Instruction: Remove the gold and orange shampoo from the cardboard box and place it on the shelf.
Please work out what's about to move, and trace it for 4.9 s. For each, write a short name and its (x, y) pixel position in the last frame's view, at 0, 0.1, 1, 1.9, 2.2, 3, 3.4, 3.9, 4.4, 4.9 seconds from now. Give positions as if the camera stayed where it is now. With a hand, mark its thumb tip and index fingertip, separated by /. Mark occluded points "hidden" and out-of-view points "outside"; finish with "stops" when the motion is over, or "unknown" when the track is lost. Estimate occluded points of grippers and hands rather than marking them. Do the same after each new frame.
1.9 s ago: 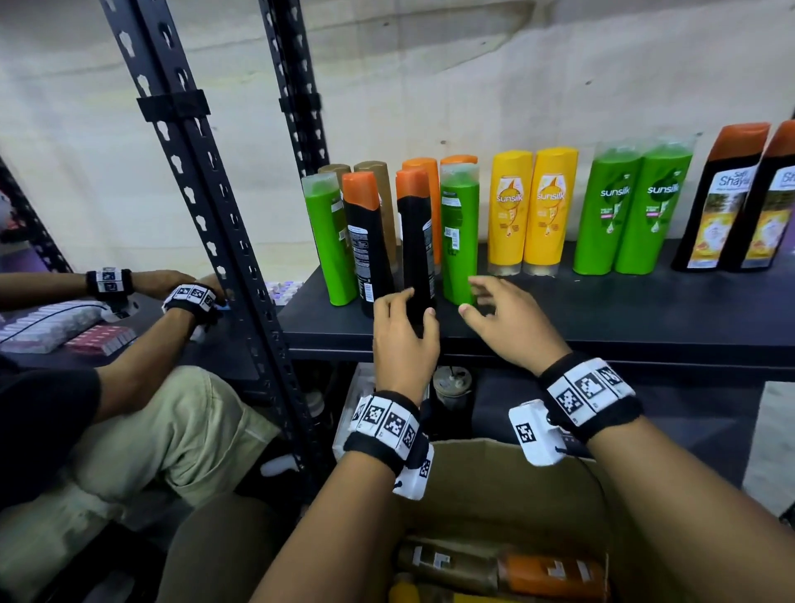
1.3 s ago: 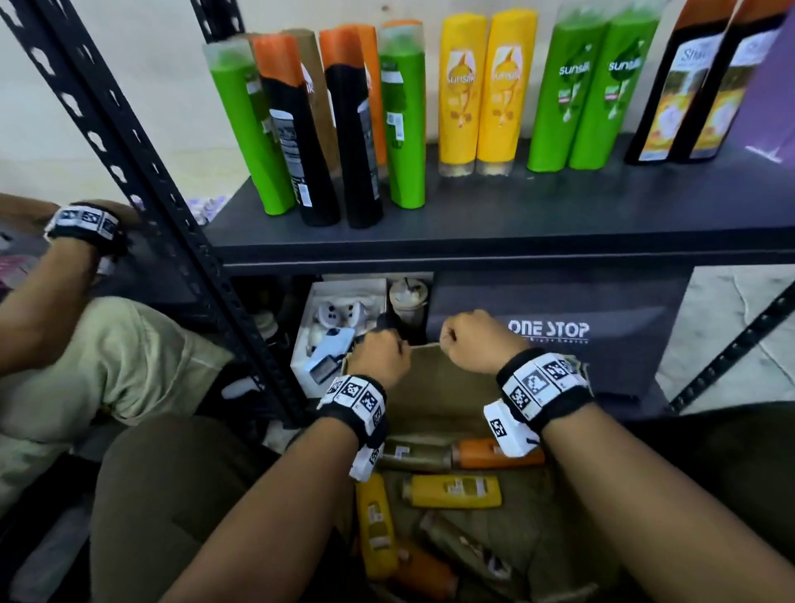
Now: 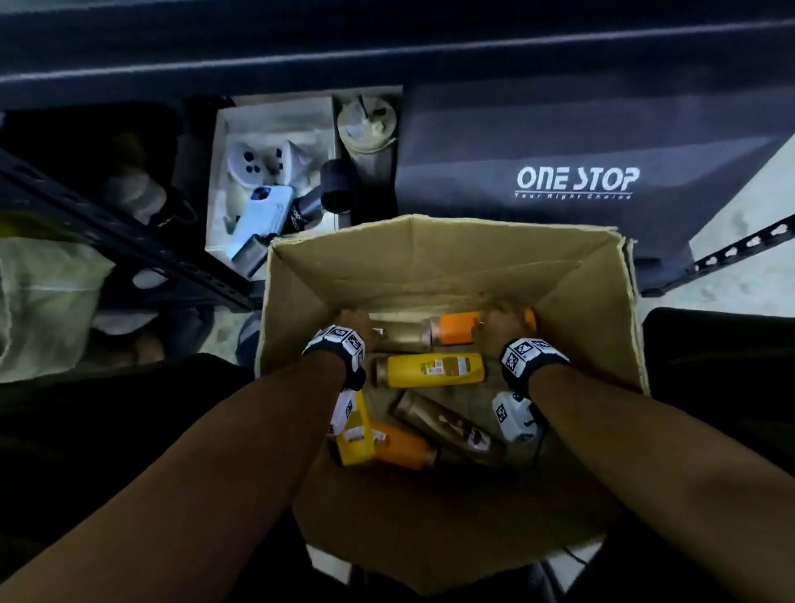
gold shampoo bottle: (395, 334) (397, 333) (394, 341) (414, 322) (414, 321) (405, 311) (400, 311) (401, 282) (413, 226) hidden
orange shampoo bottle: (470, 326) (470, 325) (469, 332) (458, 320) (461, 316) (458, 311) (464, 311) (481, 292) (527, 239) hidden
left hand: (377, 330)/(357, 330) (383, 332)/(362, 333) (359, 340)/(356, 328) (425, 324)/(405, 295) (435, 329)/(417, 307) (426, 314)/(413, 309) (421, 308)/(402, 308) (424, 269)/(408, 263) (451, 186)/(409, 144) unknown
right hand: (477, 324)/(488, 323) (478, 325)/(491, 310) (477, 346)/(509, 325) (450, 327)/(461, 296) (444, 327)/(466, 303) (444, 325)/(459, 306) (447, 318)/(465, 300) (461, 284)/(483, 268) (501, 213)/(522, 184) outside

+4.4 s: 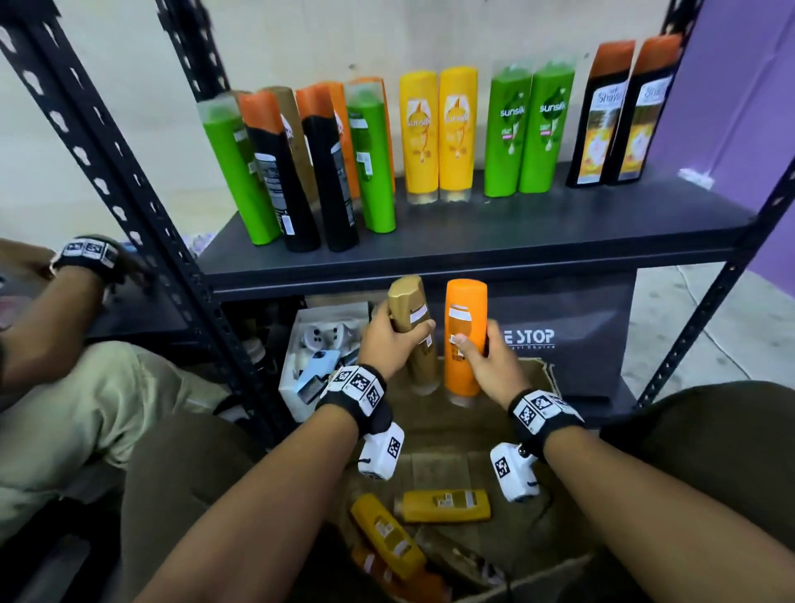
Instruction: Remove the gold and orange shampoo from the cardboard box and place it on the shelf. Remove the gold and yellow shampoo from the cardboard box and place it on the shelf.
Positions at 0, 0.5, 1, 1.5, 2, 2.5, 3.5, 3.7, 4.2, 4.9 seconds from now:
gold shampoo bottle: (414, 333) (431, 235) (429, 175) (430, 183) (424, 170) (418, 160) (420, 160) (419, 159) (421, 171) (421, 171)
orange shampoo bottle: (465, 339) (489, 242) (497, 172) (487, 175) (476, 165) (469, 157) (467, 154) (469, 162) stops
left hand: (431, 323)/(412, 308) (458, 209)/(431, 200) (461, 140)/(430, 133) (458, 154)/(429, 152) (445, 157)/(418, 148) (437, 149)/(409, 147) (427, 212)/(406, 192) (434, 212)/(405, 188) (431, 302)/(426, 313) (410, 444)/(392, 444)
right hand: (456, 335)/(467, 325) (495, 227)/(499, 213) (507, 149)/(514, 132) (492, 157)/(506, 139) (477, 148)/(493, 134) (468, 143)/(483, 128) (468, 198)/(492, 167) (481, 208)/(491, 185) (463, 308)/(456, 317) (455, 454)/(467, 467)

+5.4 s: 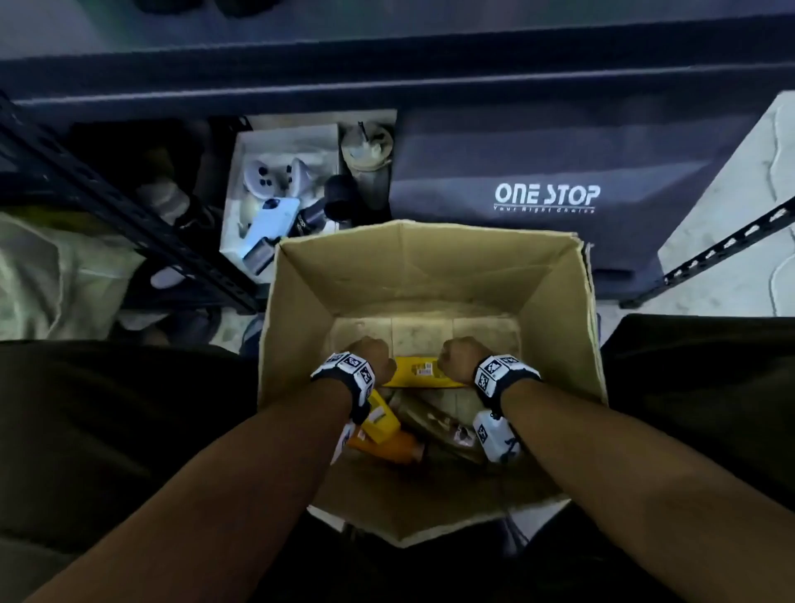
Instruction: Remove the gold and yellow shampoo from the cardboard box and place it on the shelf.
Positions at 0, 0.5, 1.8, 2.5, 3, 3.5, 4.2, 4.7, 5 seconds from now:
gold shampoo bottle: (437, 425) (437, 425) (413, 340) (396, 334) (399, 331) (403, 327) (392, 292) (405, 232) (436, 163)
yellow shampoo bottle: (422, 372) (414, 367) (458, 310) (461, 319) (460, 312) (456, 327) (468, 311) (529, 257) (670, 166)
left hand: (390, 360)/(372, 365) (408, 389)/(398, 385) (400, 363)/(403, 331) (413, 351)/(398, 324) (412, 356)/(403, 336) (423, 345)/(417, 333) (423, 288)/(407, 278) (447, 217)/(428, 212) (493, 127)/(462, 110)
right hand: (441, 357)/(452, 365) (444, 387)/(449, 361) (453, 317)/(461, 290) (451, 339)/(468, 310) (444, 335)/(462, 313) (443, 326)/(467, 310) (452, 268)/(456, 265) (516, 176)/(508, 191) (640, 45)/(600, 63)

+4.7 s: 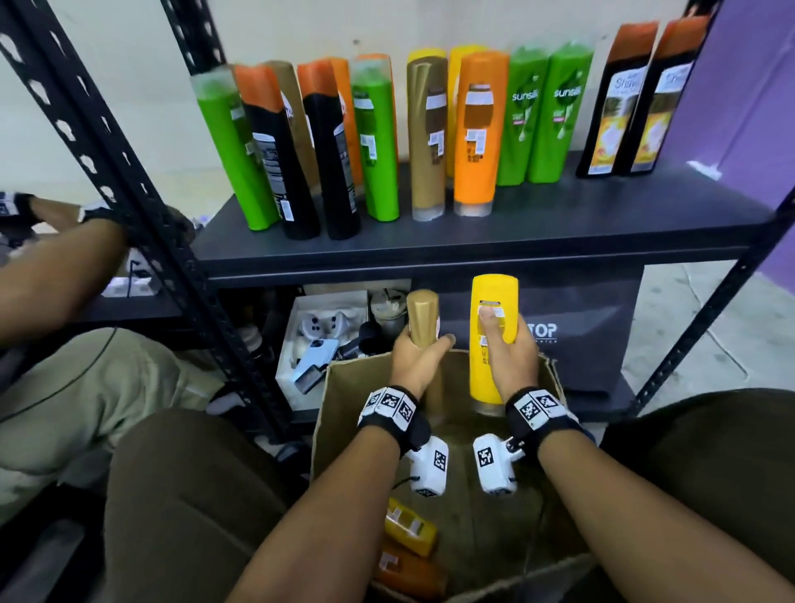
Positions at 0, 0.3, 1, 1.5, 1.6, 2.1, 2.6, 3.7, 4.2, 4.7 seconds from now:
gold shampoo bottle: (425, 342) (441, 300) (510, 159) (526, 159) (525, 160) (529, 151) (532, 139) (534, 139) (535, 126) (532, 123)
yellow shampoo bottle: (493, 342) (520, 292) (622, 152) (626, 142) (619, 145) (604, 147) (597, 148) (584, 141) (576, 130) (571, 127)
left hand: (450, 337)/(437, 335) (469, 285)/(452, 278) (561, 125)/(527, 130) (572, 129)/(541, 130) (570, 131)/(540, 129) (573, 120)/(544, 113) (562, 151)/(518, 128) (541, 201)/(509, 137) (541, 188)/(506, 137) (539, 186)/(504, 137)
right hand: (485, 309)/(484, 319) (517, 254)/(510, 258) (648, 92)/(640, 89) (650, 85)/(642, 84) (642, 89)/(631, 92) (615, 108)/(615, 110) (604, 147)/(599, 144) (575, 184)/(601, 156) (571, 168)/(595, 149) (565, 164)/(587, 144)

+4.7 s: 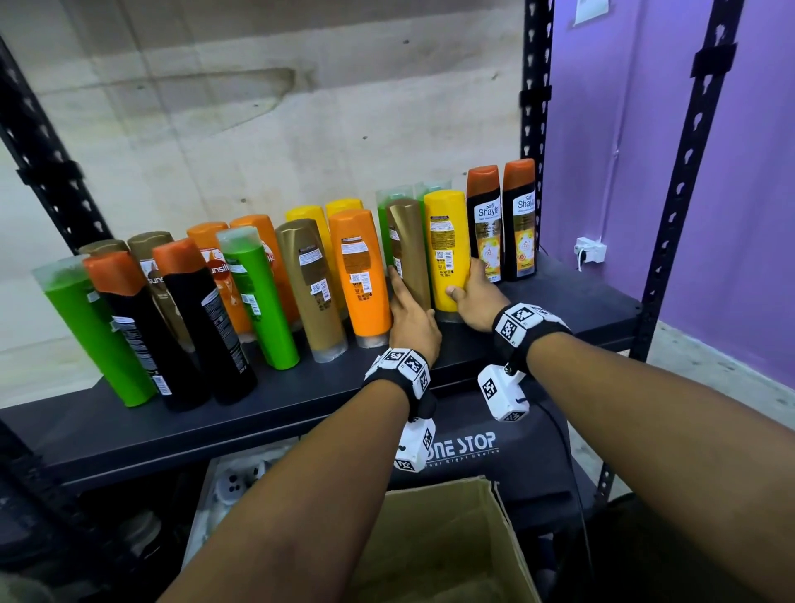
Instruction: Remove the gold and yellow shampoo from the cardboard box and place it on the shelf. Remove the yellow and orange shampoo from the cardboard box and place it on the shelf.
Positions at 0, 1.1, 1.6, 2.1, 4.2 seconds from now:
left hand: (432, 311)/(389, 272) (409, 352)/(411, 339) (378, 443)/(380, 440) (361, 551)/(351, 560) outside
right hand: (451, 287)/(468, 266) (461, 316)/(458, 303) (410, 394)/(409, 406) (403, 559)/(413, 579) outside

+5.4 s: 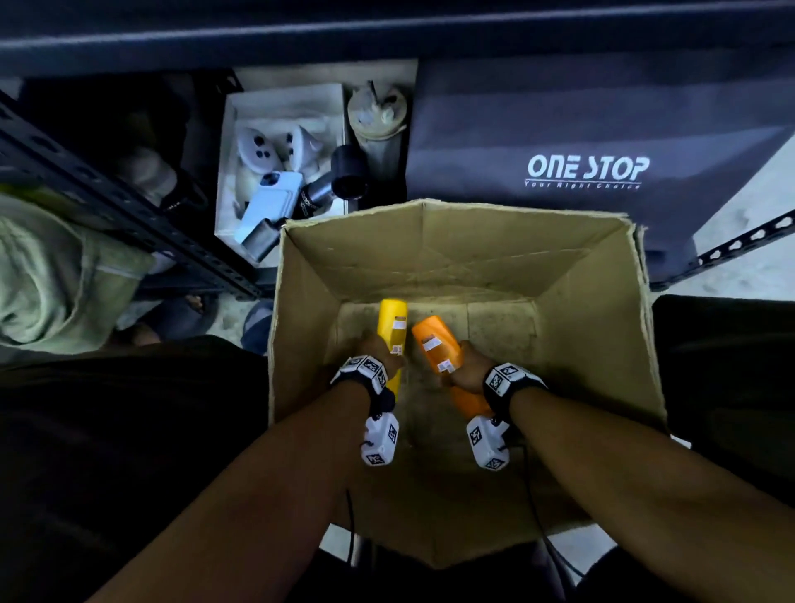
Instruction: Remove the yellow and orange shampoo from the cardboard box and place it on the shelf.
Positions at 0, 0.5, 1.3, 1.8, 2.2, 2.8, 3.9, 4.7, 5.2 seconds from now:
yellow shampoo bottle: (391, 338) (405, 332) (425, 283) (561, 146) hidden hidden hidden hidden hidden
orange shampoo bottle: (446, 361) (460, 335) (525, 291) (702, 159) hidden hidden hidden outside hidden
left hand: (404, 357)/(372, 338) (418, 341)/(403, 319) (442, 260)/(416, 220) (542, 153)/(507, 76) outside unknown
right hand: (439, 379)/(459, 347) (435, 330)/(464, 313) (497, 228)/(492, 213) (660, 74)/(638, 63) unknown

